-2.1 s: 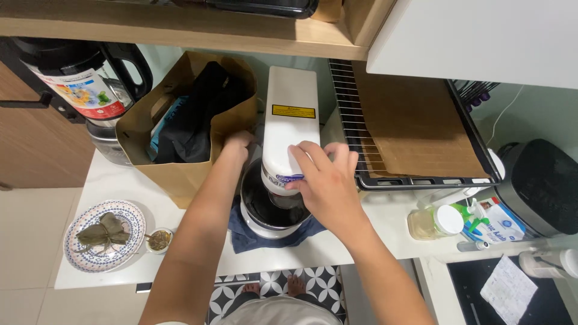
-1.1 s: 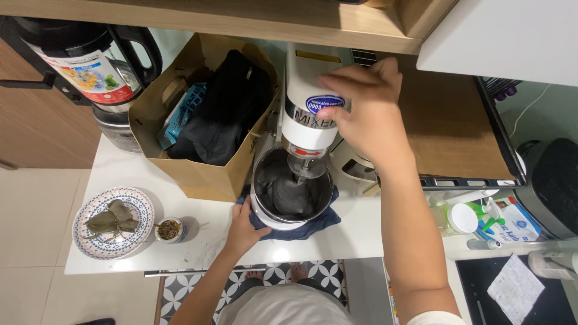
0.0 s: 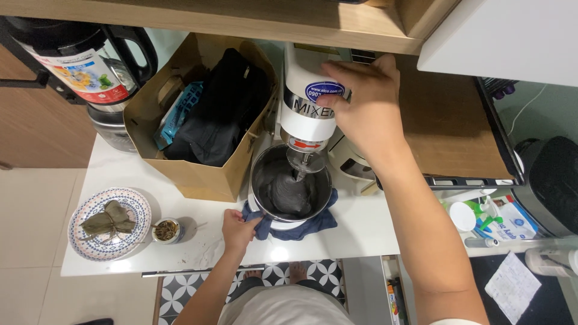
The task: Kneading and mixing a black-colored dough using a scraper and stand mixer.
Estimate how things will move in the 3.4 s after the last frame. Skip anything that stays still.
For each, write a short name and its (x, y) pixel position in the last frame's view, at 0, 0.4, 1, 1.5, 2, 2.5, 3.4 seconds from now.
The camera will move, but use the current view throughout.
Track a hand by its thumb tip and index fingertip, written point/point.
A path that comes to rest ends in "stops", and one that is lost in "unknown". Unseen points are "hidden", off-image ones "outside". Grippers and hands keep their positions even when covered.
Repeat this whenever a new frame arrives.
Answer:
white stand mixer: (311, 97) (313, 90) (305, 102) (305, 102) (305, 102) (302, 123) (306, 102)
dark blue cloth: (291, 230) (290, 233) (286, 231) (272, 239) (279, 233) (285, 232) (286, 230)
left hand: (262, 217)/(241, 215) (263, 218)/(241, 219) (251, 220)/(239, 207) (262, 202)/(262, 183) (240, 225)/(235, 215) (263, 236)/(243, 214) (254, 224)/(242, 220)
right hand: (317, 102)/(323, 67) (319, 82)/(328, 53) (323, 149)/(328, 133) (285, 223)/(284, 201) (303, 172)/(309, 139) (312, 148)/(309, 116) (316, 104)/(322, 70)

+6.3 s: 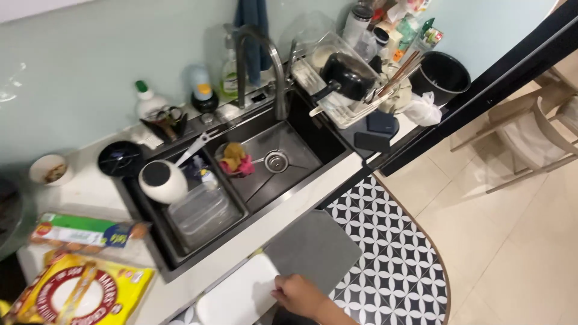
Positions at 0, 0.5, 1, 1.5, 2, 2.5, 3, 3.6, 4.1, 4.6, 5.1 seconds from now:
white plastic dough scraper: hidden hidden hidden hidden hidden (356, 51) (266, 288) outside outside hidden hidden
right hand: (272, 294)/(280, 292) (363, 203)/(366, 204) (437, 74)/(440, 74) (374, 69)/(373, 70) (385, 50)/(386, 47) (366, 48)/(372, 52) (269, 268)/(271, 263) outside unknown

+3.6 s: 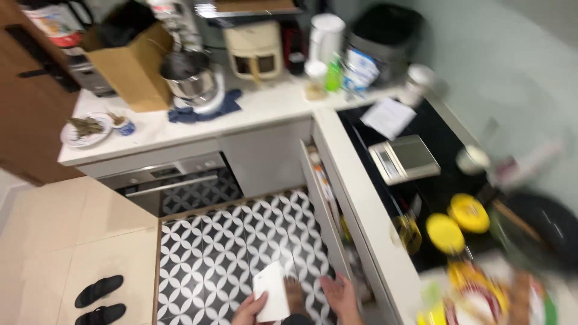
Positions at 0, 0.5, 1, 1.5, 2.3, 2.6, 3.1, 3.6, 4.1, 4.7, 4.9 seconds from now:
white plastic dough scraper: (271, 292) (206, 178) (157, 35) (164, 39) (158, 33) (174, 19) (187, 42) (166, 36) (158, 40) (171, 44) (171, 47)
left hand: (265, 294)/(269, 289) (202, 176)/(204, 178) (156, 30)/(155, 34) (162, 36)/(161, 43) (154, 37)/(150, 39) (169, 31)/(171, 17) (183, 52)/(185, 47) (162, 32)/(162, 38) (156, 36)/(157, 43) (175, 48)/(169, 50) (172, 50)/(166, 51)

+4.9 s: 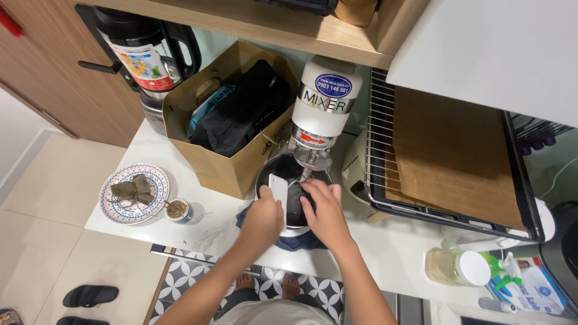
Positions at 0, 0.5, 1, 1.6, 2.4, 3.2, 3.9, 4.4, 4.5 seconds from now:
white plastic dough scraper: (278, 193) (281, 191) (283, 190) (283, 192) (288, 188) (276, 197) (296, 209) (290, 192) (294, 190)
left hand: (277, 202)/(268, 199) (285, 203)/(273, 201) (288, 204)/(278, 203) (284, 203)/(275, 202) (288, 202)/(280, 200) (276, 196)/(268, 196) (273, 209)/(283, 205) (281, 203)/(285, 185) (281, 204)/(286, 187)
right hand: (301, 201)/(299, 189) (302, 208)/(295, 197) (294, 205)/(292, 195) (295, 206)/(298, 197) (296, 206)/(296, 200) (302, 222)/(297, 199) (309, 206)/(308, 200) (294, 211)/(299, 198) (296, 211)/(300, 200)

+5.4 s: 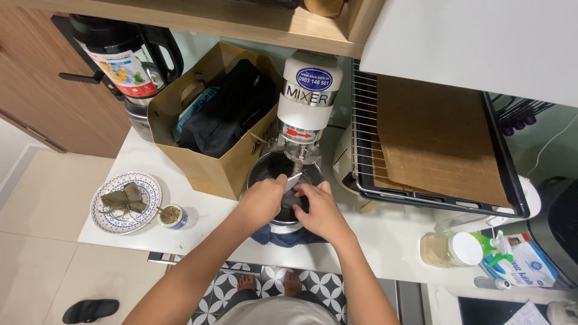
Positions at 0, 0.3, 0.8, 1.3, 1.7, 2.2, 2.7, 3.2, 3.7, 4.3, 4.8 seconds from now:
black dough: (293, 199) (294, 204) (296, 205) (296, 206) (293, 203) (294, 203) (288, 200) (285, 201) (281, 195) stops
white plastic dough scraper: (293, 181) (292, 185) (285, 194) (285, 195) (277, 191) (282, 196) (272, 200) (274, 207) (263, 187) (271, 204) (230, 199)
left hand: (276, 193)/(279, 187) (279, 193)/(281, 189) (283, 196)/(283, 192) (282, 202)/(283, 202) (269, 200)/(266, 192) (280, 193)/(273, 189) (274, 200)/(270, 200) (270, 202)/(263, 206) (260, 187)/(254, 195) (266, 192)/(263, 195) (221, 197)/(223, 196)
right hand: (295, 209)/(297, 194) (293, 217)/(295, 194) (294, 215)/(294, 197) (295, 213)/(295, 200) (304, 210)/(298, 196) (297, 213)/(297, 204) (303, 203)/(298, 194) (297, 208)/(291, 198) (315, 187)/(319, 180) (300, 191)/(298, 185) (319, 199)/(325, 201)

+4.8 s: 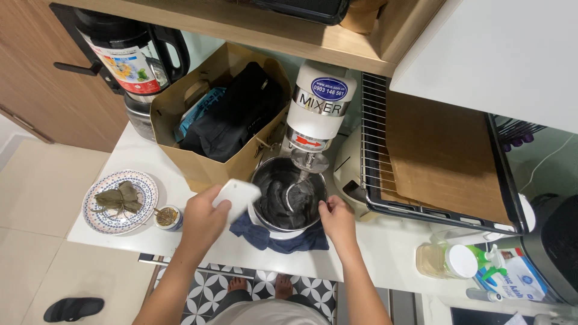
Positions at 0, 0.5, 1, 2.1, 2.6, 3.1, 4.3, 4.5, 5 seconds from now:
steel mixing bowl: (288, 194) (288, 194) (287, 191) (254, 258) (342, 315) outside outside outside outside
black dough: (290, 199) (290, 199) (290, 199) (256, 261) outside outside outside outside outside
white plastic dough scraper: (237, 199) (243, 210) (248, 219) (227, 298) (272, 301) outside outside outside (416, 320)
left hand: (228, 197)/(229, 195) (235, 194)/(220, 212) (253, 188)/(247, 192) (226, 260)/(218, 270) (282, 283)/(278, 283) outside outside outside (428, 312)/(420, 312)
right hand: (321, 202)/(327, 204) (336, 241)/(361, 234) (322, 198)/(327, 208) (286, 261)/(283, 265) outside outside outside outside outside

